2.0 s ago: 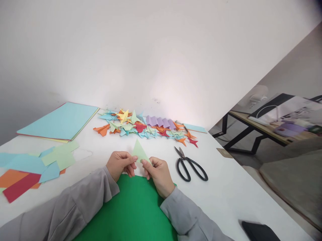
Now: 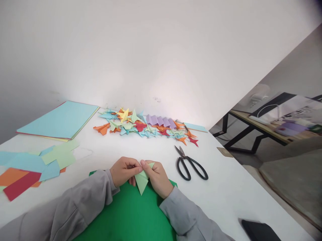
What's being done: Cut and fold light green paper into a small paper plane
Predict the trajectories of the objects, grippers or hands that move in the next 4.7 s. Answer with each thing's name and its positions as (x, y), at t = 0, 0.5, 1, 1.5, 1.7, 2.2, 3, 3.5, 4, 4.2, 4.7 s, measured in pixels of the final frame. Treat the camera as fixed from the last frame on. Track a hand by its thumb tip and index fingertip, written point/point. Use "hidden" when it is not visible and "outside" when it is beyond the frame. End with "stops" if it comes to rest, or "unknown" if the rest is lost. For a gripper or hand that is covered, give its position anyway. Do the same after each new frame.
light green folded paper: (143, 178) (143, 177) (141, 181) (142, 180) (143, 180) (144, 178) (143, 174) (142, 165) (143, 159) (142, 158) (140, 155)
left hand: (146, 167)/(142, 174) (144, 167)/(142, 174) (143, 170)/(142, 176) (144, 169)/(134, 176) (144, 168)/(134, 176) (144, 167)/(138, 174) (142, 162)/(135, 170) (139, 155)/(133, 166) (144, 166)/(136, 173) (144, 164)/(136, 171) (142, 161)/(138, 167)
right hand: (143, 160)/(144, 176) (154, 154)/(145, 171) (139, 165)/(141, 177) (142, 162)/(146, 176) (143, 161)/(144, 174) (141, 163)/(143, 172) (153, 153)/(147, 171) (140, 163)/(139, 170) (140, 161)/(143, 169) (144, 157)/(144, 170) (140, 163)/(144, 167)

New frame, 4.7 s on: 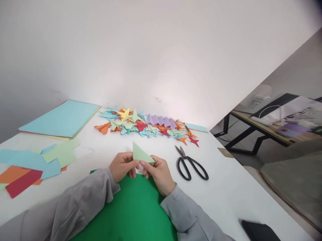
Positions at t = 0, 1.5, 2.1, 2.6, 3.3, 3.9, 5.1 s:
left hand: (143, 160)/(138, 166) (140, 155)/(135, 165) (140, 157)/(133, 161) (143, 163)/(139, 160) (141, 157)/(137, 157) stops
right hand: (140, 162)/(144, 167) (150, 154)/(145, 166) (148, 155)/(144, 161) (140, 164)/(137, 155) (142, 161)/(139, 157) (142, 161)/(139, 158) (142, 159)/(142, 163)

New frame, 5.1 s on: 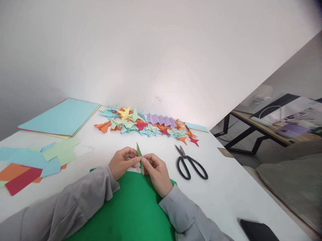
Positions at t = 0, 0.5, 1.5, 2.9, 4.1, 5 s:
light green folded paper: (140, 158) (142, 159) (140, 163) (146, 166) (142, 160) (138, 164)
left hand: (142, 158)/(138, 156) (142, 158)/(138, 157) (141, 162)/(143, 153) (142, 158)/(145, 160) (140, 155)/(142, 154) (139, 157)/(139, 160)
right hand: (142, 158)/(142, 162) (145, 157)/(145, 157) (143, 159)/(146, 152) (146, 164)/(141, 162) (152, 160)/(147, 155) (142, 161)/(143, 166)

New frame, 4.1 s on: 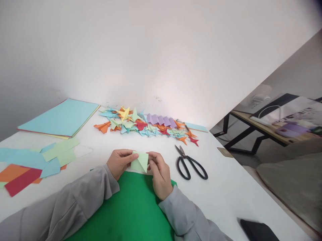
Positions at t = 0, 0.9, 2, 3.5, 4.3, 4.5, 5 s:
light green folded paper: (142, 160) (138, 165) (135, 171) (135, 166) (139, 169) stops
left hand: (140, 155)/(141, 154) (139, 157)/(139, 160) (141, 160)/(138, 164) (138, 152)/(134, 159) (143, 165)/(141, 165) (141, 161)/(138, 162) (143, 161)/(141, 162)
right hand: (152, 160)/(147, 155) (142, 161)/(143, 166) (141, 163)/(141, 168) (143, 161)/(149, 173) (142, 160)/(143, 163) stops

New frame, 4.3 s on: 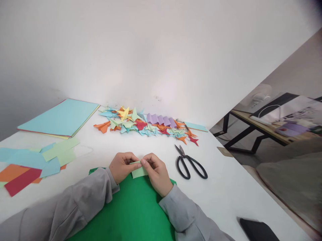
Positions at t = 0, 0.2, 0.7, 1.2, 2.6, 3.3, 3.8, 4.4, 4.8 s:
light green folded paper: (139, 169) (138, 168) (139, 168) (140, 168) (139, 167) (139, 168) (140, 166) (134, 170) (132, 170)
left hand: (143, 165)/(141, 165) (141, 161)/(138, 161) (142, 161)/(141, 162) (143, 164)/(140, 164) (141, 160)/(137, 163) (140, 157)/(133, 165) (139, 156)/(135, 163) (140, 157)/(138, 164) (139, 157)/(138, 162)
right hand: (142, 160)/(143, 163) (143, 158)/(143, 162) (143, 159)/(143, 164) (143, 158)/(143, 162) (145, 158)/(144, 164) (145, 157)/(148, 166) (147, 154)/(149, 167) (139, 162)/(140, 172) (137, 165)/(138, 171)

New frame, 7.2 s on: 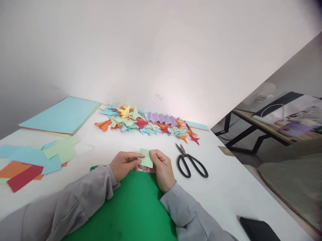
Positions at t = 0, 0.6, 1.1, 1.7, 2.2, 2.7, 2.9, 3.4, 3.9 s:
light green folded paper: (146, 158) (142, 154) (141, 152) (141, 152) (141, 153) stops
left hand: (143, 161)/(145, 157) (140, 158)/(140, 152) (141, 159)/(139, 151) (140, 159)/(138, 151) (142, 163)/(141, 152) (141, 159)/(139, 153) (140, 159)/(139, 153) (143, 160)/(141, 157) (140, 156)/(142, 158)
right hand: (150, 151)/(148, 158) (152, 150)/(147, 156) (148, 153)/(144, 152) (148, 153)/(143, 157) (143, 161)/(143, 156) (145, 160)/(144, 156) (141, 160)/(143, 156) (144, 156)/(145, 158) (146, 155)/(148, 156)

